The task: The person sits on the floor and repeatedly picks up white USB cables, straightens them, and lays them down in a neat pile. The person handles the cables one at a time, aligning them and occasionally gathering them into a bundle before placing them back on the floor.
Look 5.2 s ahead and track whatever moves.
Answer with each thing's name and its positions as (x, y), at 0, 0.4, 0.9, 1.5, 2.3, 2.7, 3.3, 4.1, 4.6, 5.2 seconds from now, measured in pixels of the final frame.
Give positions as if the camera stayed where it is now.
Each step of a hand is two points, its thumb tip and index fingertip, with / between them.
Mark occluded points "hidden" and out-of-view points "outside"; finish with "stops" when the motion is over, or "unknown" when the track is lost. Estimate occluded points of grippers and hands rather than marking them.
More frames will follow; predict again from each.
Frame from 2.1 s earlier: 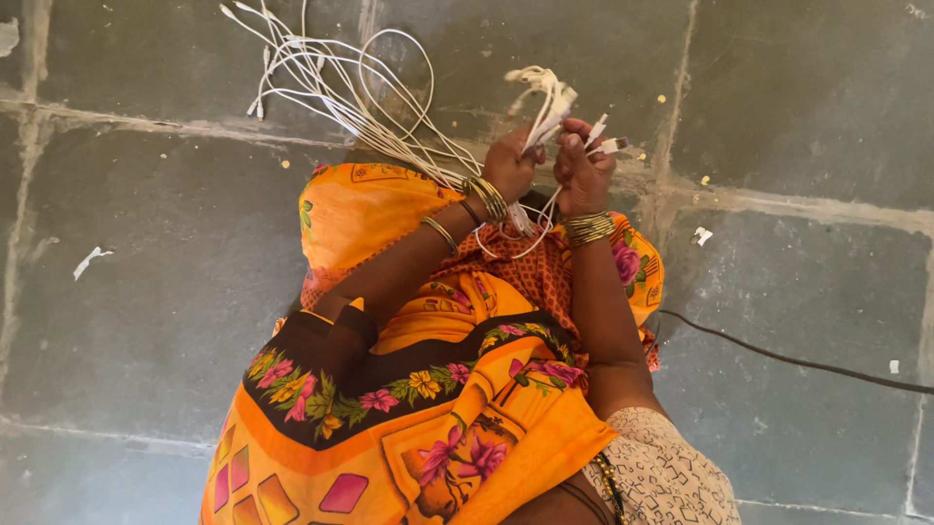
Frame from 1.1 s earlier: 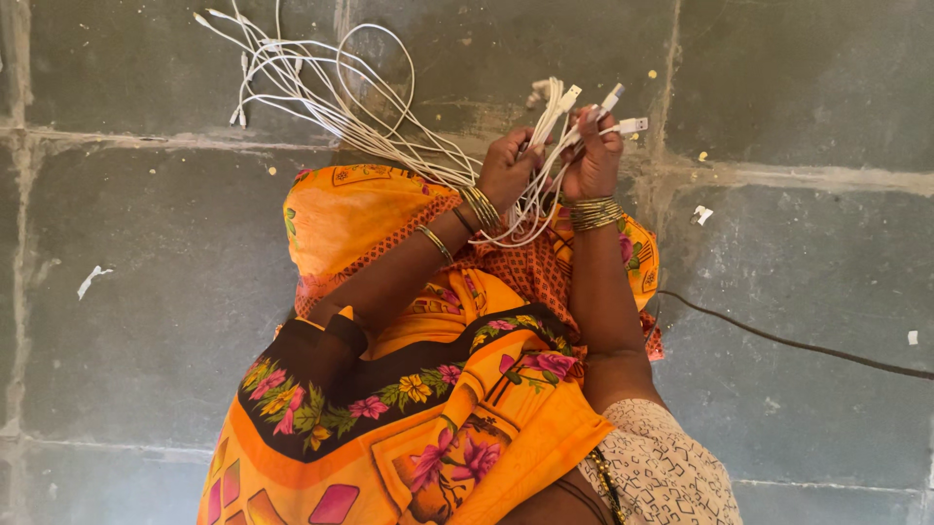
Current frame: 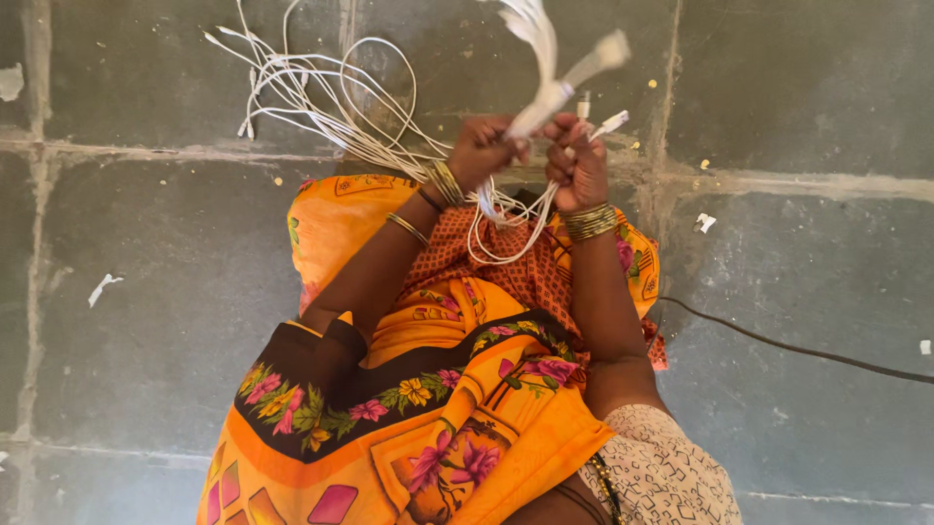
bundle of white USB cables: (423, 157) (442, 165) (454, 168) (432, 142) (447, 158) (466, 167) (438, 151) (432, 153) (431, 153) (419, 152)
left hand: (524, 139)/(535, 132) (538, 160)/(551, 157) (367, 59)/(378, 50) (501, 121)/(511, 112) (524, 165)/(537, 163) outside/(319, 8) (533, 114)/(539, 120) (500, 96)/(513, 100) (500, 108)/(511, 109) (488, 79)/(495, 86)
right hand: (588, 123)/(570, 123) (587, 123)/(575, 126) (611, 117)/(606, 103) (589, 127)/(570, 114) (605, 124)/(597, 113) (580, 155)/(566, 146) (540, 153)/(539, 130) (528, 154)/(526, 150) (527, 169)/(521, 155) (567, 128)/(563, 131)

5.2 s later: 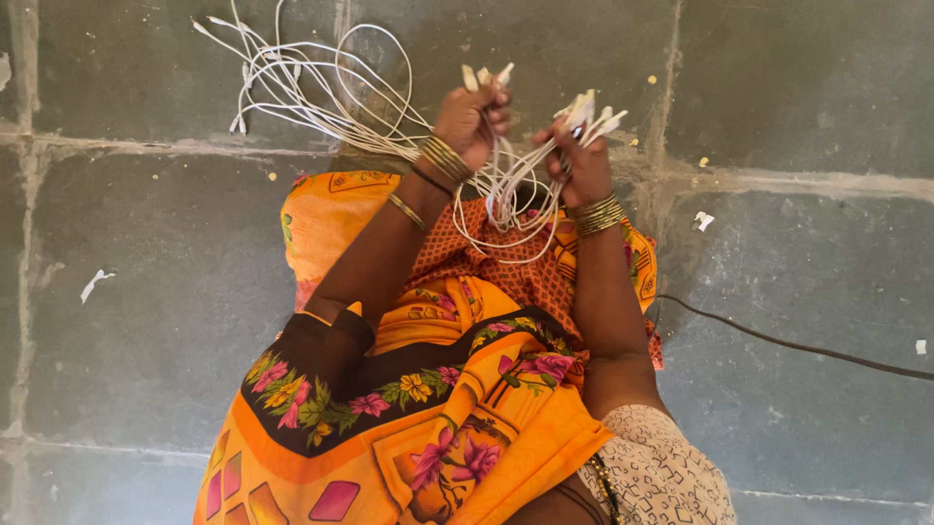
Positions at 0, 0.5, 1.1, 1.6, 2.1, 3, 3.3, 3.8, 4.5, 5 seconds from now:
bundle of white USB cables: (416, 149) (462, 162) (445, 157) (470, 173) (436, 153) (455, 162) (456, 164) (441, 150) (437, 148) (428, 148)
left hand: (486, 76)/(494, 84) (183, 16)/(205, 19) (562, 133)/(549, 116) (434, 66)/(445, 65) outside (462, 64)/(488, 73) (460, 64)/(482, 59) (548, 176)/(552, 152) (541, 162)/(541, 157) (511, 119)/(513, 127)
right hand: (565, 127)/(561, 130) (595, 114)/(593, 116) (541, 137)/(543, 123) (617, 116)/(602, 124) (684, 121)/(673, 118) (499, 177)/(501, 162) (504, 164)/(502, 153) (610, 117)/(593, 97) (572, 123)/(555, 103) (545, 123)/(537, 125)

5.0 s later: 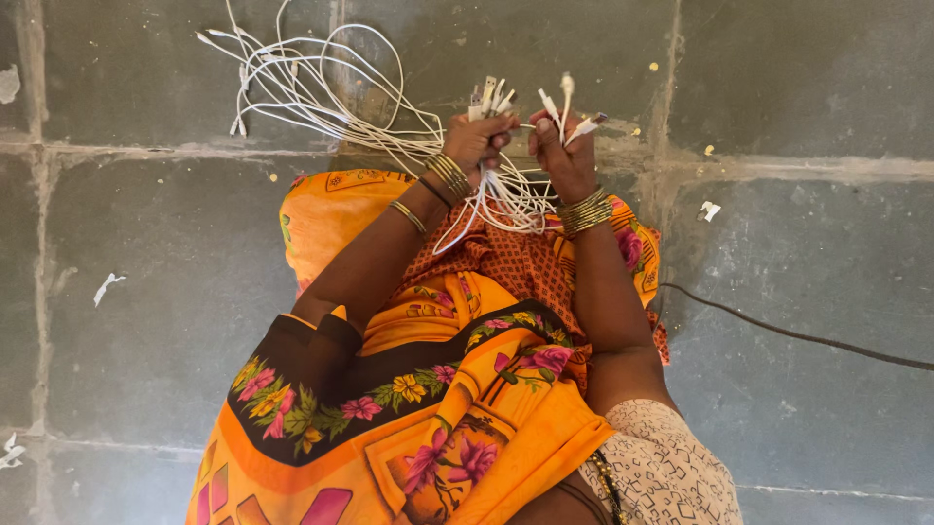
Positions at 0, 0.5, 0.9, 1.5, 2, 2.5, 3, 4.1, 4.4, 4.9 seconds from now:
bundle of white USB cables: (426, 149) (430, 149) (428, 150) (426, 152) (429, 153) (445, 157) (437, 157) (485, 141) (480, 138) (453, 119)
left hand: (509, 116)/(512, 124) (526, 117)/(520, 120) (495, 97)/(502, 103) (508, 104)/(507, 99) (505, 102)/(511, 116) (533, 132)/(539, 124) (501, 112)/(509, 117) (468, 52)/(481, 45) (452, 50)/(464, 35) (406, 44)/(402, 12)
right hand: (543, 118)/(535, 120) (520, 135)/(521, 142) (532, 124)/(521, 112) (547, 122)/(537, 119) (539, 134)/(540, 119) (548, 124)/(553, 111) (521, 141)/(513, 155) (546, 145)/(547, 141) (572, 136)/(562, 147) (757, 112)/(774, 89)

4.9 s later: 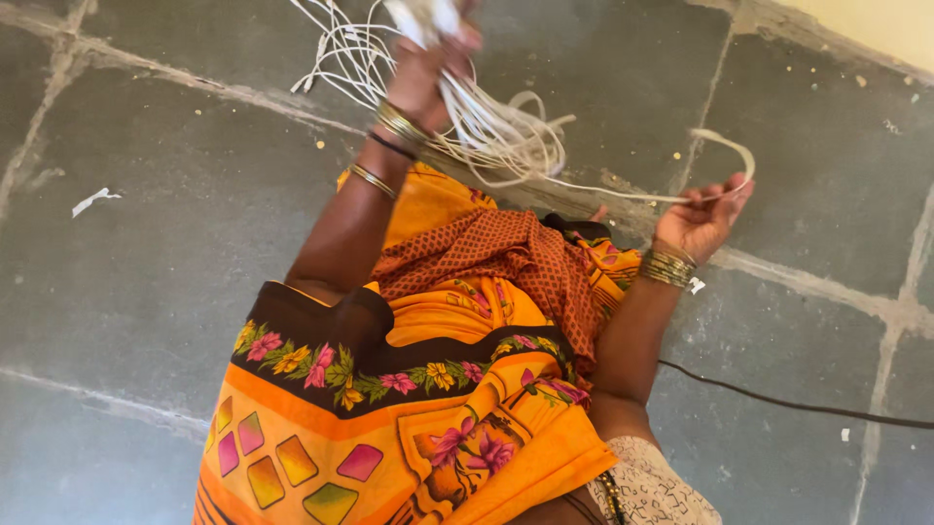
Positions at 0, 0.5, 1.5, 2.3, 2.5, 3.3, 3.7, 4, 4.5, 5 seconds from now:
bundle of white USB cables: (479, 128) (510, 145) (480, 142) (482, 147) (482, 142) (469, 136) (473, 140) (472, 141) stops
left hand: (456, 45)/(459, 13) (511, 84)/(529, 82) (569, 190)/(577, 171) (574, 208)/(578, 180) (574, 182)/(580, 158) (559, 147)/(568, 152) (565, 165)/(556, 177) (564, 178)/(566, 181) (557, 161)/(565, 172) (576, 179)/(583, 186)
right hand: (740, 194)/(755, 178) (568, 169)/(570, 149) (673, 126)/(604, 83) (565, 146)/(548, 125) (609, 144)/(564, 91) (521, 179)/(527, 173) (559, 139)/(580, 114) (580, 129)/(596, 122) (618, 137)/(628, 119) (670, 119)/(656, 74)

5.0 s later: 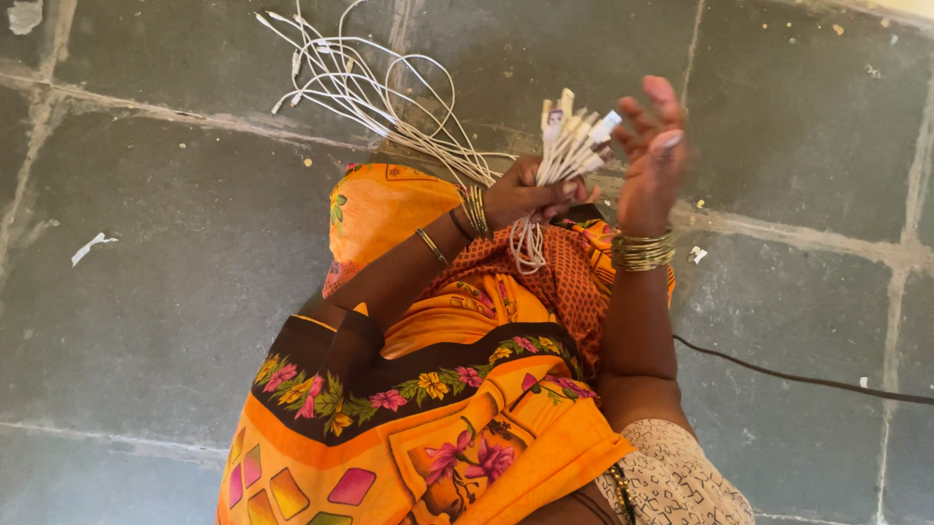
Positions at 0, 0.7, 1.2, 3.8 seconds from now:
bundle of white USB cables: (473, 166) (476, 170) (471, 160) (544, 94)
left hand: (573, 191)/(580, 198) (573, 221)/(578, 208) (569, 213)/(574, 188) outside
right hand: (660, 129)/(642, 86) (632, 142)/(590, 104) (551, 170)/(543, 161) outside

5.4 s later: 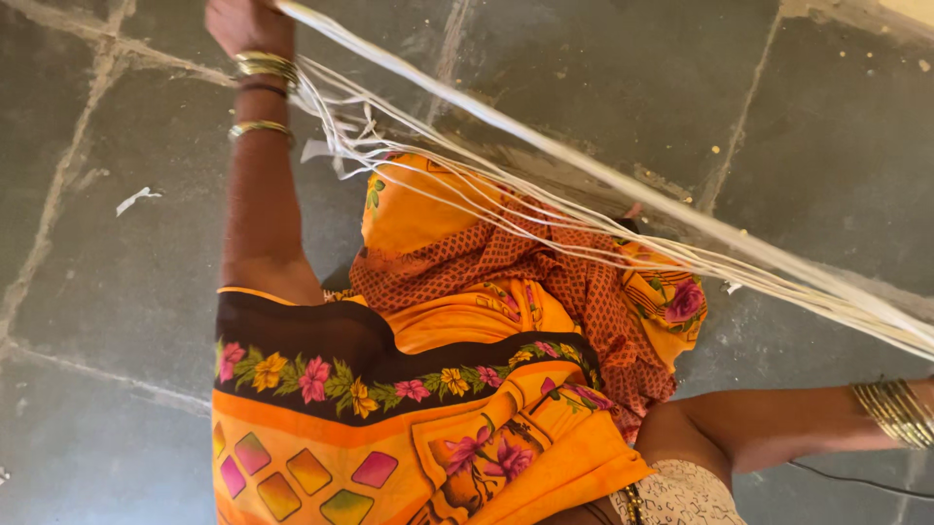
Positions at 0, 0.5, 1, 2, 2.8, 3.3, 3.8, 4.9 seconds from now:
bundle of white USB cables: (569, 197) (539, 173) (634, 254) (573, 149) (422, 82) (568, 140) (511, 67) (499, 88)
left hand: outside outside outside (550, 3)/(575, 29) outside (565, 1)/(597, 32) outside outside

